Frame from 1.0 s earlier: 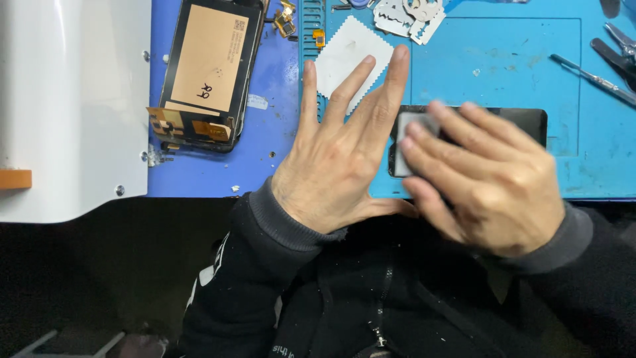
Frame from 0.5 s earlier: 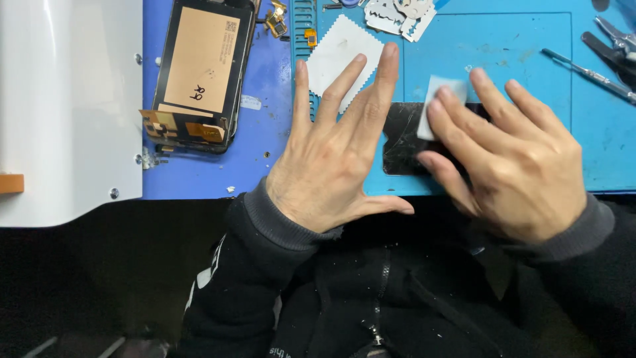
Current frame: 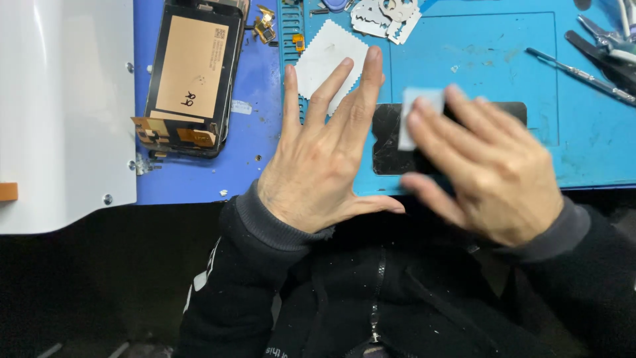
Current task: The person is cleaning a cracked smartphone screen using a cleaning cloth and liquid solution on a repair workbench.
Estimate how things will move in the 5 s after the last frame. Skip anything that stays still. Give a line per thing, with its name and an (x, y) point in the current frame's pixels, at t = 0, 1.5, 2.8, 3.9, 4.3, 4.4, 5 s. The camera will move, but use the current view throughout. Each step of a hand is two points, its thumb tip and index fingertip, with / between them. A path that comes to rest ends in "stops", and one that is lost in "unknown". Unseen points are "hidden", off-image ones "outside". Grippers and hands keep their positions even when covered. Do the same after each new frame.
small folded white wipe: (420, 118) (492, 157) (448, 116) (512, 151) (464, 150) (460, 139) (413, 144)
left hand: (401, 216)/(369, 67) (403, 221)/(368, 65) (402, 213)/(380, 64) stops
right hand: (414, 175)/(417, 122) (486, 191)/(485, 151) (423, 178)/(444, 112) (493, 198)/(508, 148) (449, 202)/(466, 141) (439, 198)/(455, 134) (398, 215)/(410, 145)

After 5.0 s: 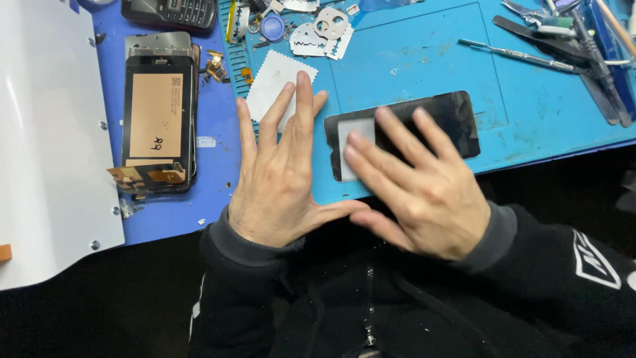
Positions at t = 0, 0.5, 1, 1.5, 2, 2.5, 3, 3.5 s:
small folded white wipe: (357, 148) (453, 121) (339, 147) (329, 138) (408, 102) (458, 131) (495, 149) hidden
right hand: (356, 216)/(354, 150) (444, 166)/(448, 111) (345, 207)/(334, 145) (336, 194)/(322, 137) (408, 157)/(405, 104) (459, 161)/(453, 128) (505, 146)/(507, 129) outside

